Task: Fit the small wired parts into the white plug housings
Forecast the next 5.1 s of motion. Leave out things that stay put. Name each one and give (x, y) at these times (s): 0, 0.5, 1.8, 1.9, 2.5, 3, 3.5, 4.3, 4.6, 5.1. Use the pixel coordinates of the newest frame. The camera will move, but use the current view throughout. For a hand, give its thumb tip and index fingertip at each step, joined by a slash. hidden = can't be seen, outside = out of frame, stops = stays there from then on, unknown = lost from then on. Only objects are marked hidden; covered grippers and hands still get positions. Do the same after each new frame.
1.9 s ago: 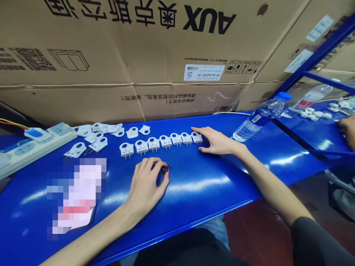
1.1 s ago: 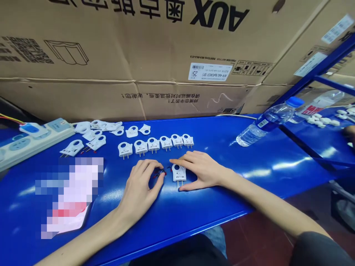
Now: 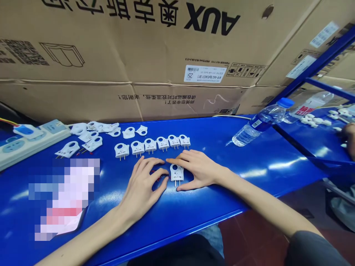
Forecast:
white plug housing: (177, 174) (172, 178) (171, 177) (171, 178) (170, 178) (171, 177) (171, 172) (197, 137) (195, 141) (194, 141)
left hand: (166, 176)/(168, 175) (164, 177)/(166, 178) (162, 177)/(169, 176) (162, 177)/(168, 175) (162, 177)/(165, 176) (161, 176)/(166, 175) (159, 176)/(168, 172) (159, 174)/(160, 170) (158, 174)/(160, 173) (160, 175)/(164, 173)
right hand: (177, 192)/(167, 161) (173, 196)/(163, 165) (171, 189)/(164, 167) (171, 189)/(163, 167) (170, 190)/(164, 167) (170, 191)/(165, 167) (171, 188)/(167, 163) (196, 145)/(195, 135) (196, 148)/(192, 139) (184, 155)/(180, 136)

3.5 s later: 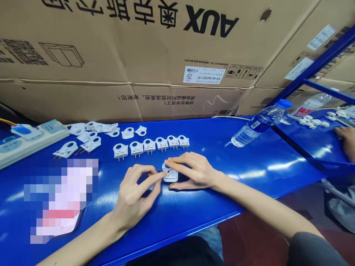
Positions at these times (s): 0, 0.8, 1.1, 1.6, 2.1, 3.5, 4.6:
white plug housing: (170, 173) (196, 137) (194, 142) stops
white plug housing: (184, 141) (184, 141) (184, 141) (184, 141) (184, 141) (174, 169) (173, 171)
left hand: (158, 177)/(167, 173) (158, 175)/(159, 171) (157, 174)/(159, 174) (159, 176)/(163, 174) (158, 174)/(165, 169) (159, 177)/(164, 173) (163, 181)/(170, 176)
right hand: (169, 189)/(167, 164) (195, 145)/(194, 136) (195, 149)/(191, 140) (183, 156)/(179, 136) (182, 152)/(181, 132) (176, 187)/(167, 162) (174, 187)/(166, 164)

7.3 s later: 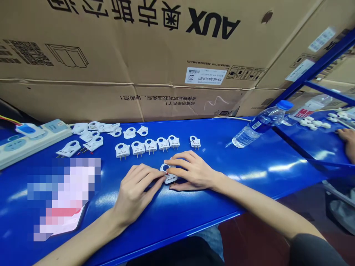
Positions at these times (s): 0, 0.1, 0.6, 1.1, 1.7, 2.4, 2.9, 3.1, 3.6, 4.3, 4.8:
white plug housing: (169, 174) (169, 174) (168, 170) (182, 147) (185, 141) stops
white plug housing: (174, 141) (174, 141) (174, 141) (174, 141) (174, 141) (173, 151) (175, 166) (175, 165) (175, 168) (175, 168) (171, 169)
left hand: (163, 177)/(166, 175) (163, 178)/(166, 173) (160, 176)/(169, 171) (160, 174)/(162, 167) (156, 174)/(158, 173) (158, 173)/(161, 173) (158, 174)/(161, 173) (157, 174)/(160, 174) (157, 173)/(161, 172) (156, 172)/(159, 173) (159, 174)/(161, 173)
right hand: (170, 188)/(166, 171) (170, 188)/(166, 171) (170, 185)/(170, 175) (181, 158)/(182, 149) (185, 150)/(184, 143) (177, 165)/(173, 158) (172, 179)/(168, 158) (170, 179)/(169, 155) (180, 175)/(164, 158) (180, 175)/(165, 158) (177, 174)/(163, 159)

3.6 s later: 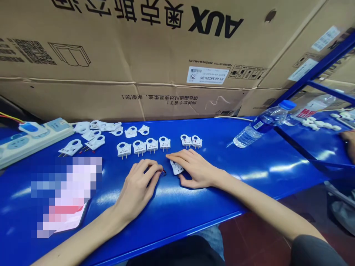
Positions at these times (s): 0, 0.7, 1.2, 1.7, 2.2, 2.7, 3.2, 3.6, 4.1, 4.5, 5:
white plug housing: (177, 167) (177, 167) (173, 168) (170, 171) (171, 173) (170, 174) (170, 175) (170, 173) (175, 156) (177, 144) (176, 142)
left hand: (158, 172)/(163, 171) (158, 171)/(161, 172) (160, 173)/(163, 172) (162, 175)/(167, 174) (162, 176)/(165, 174) (160, 174)/(163, 174) (160, 173)/(162, 173) (161, 173)/(163, 174) (161, 172)/(165, 162) (164, 174)/(164, 165) (162, 173)/(163, 166)
right hand: (181, 174)/(165, 157) (181, 175)/(166, 158) (178, 174)/(165, 158) (175, 177)/(162, 163) (175, 175)/(162, 162) (173, 177)/(162, 163) (171, 179)/(161, 162) (171, 180)/(163, 162) (176, 164)/(171, 146) (178, 150)/(176, 135) (178, 147)/(176, 136)

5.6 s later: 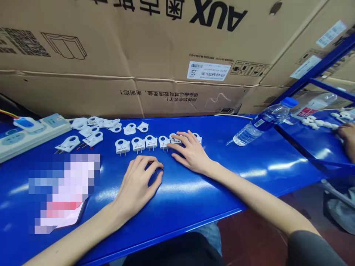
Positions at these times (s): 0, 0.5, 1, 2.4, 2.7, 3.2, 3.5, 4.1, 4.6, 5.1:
white plug housing: (164, 142) (168, 162) (168, 161) (171, 166) (170, 167) (168, 171) (168, 171) (168, 172) (170, 165) (168, 145)
left hand: (160, 171)/(163, 167) (162, 173)/(165, 175) (160, 172)/(164, 172) (160, 172)/(166, 168) (159, 171)/(165, 168) (159, 170)/(165, 168) (160, 170)/(164, 169) (160, 171)/(164, 172) (160, 172)/(167, 164) (161, 170)/(162, 166)
right hand: (173, 154)/(168, 146) (174, 173)/(172, 169) (170, 177)/(168, 160) (172, 182)/(164, 155) (172, 183)/(164, 158) (169, 189)/(163, 161) (168, 187)/(164, 159) (168, 189)/(163, 160) (169, 180)/(166, 154) (168, 155)/(167, 140)

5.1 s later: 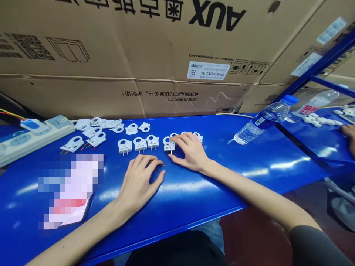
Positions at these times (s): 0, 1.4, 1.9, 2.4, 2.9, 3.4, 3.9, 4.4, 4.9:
white plug housing: (153, 141) (156, 151) (171, 157) (169, 161) (165, 164) (165, 163) (165, 160) (165, 157) (165, 153)
small wired part with red LED: hidden (163, 165) (162, 166) (162, 165) (162, 166) (161, 164) (162, 160) (161, 157) hidden
left hand: (162, 169)/(164, 165) (159, 167)/(163, 166) (158, 166)/(164, 164) (158, 164)/(163, 163) (158, 164)/(161, 165) (157, 165)/(159, 165) (157, 164)/(162, 163) (157, 165)/(158, 158) (159, 166)/(161, 166)
right hand: (169, 154)/(169, 140) (165, 157)/(159, 158) (172, 169)/(168, 149) (171, 174)/(170, 158) (168, 180)/(166, 160) (169, 177)/(167, 162) (169, 176)/(170, 166) (169, 173)/(169, 162) (168, 167)/(171, 158)

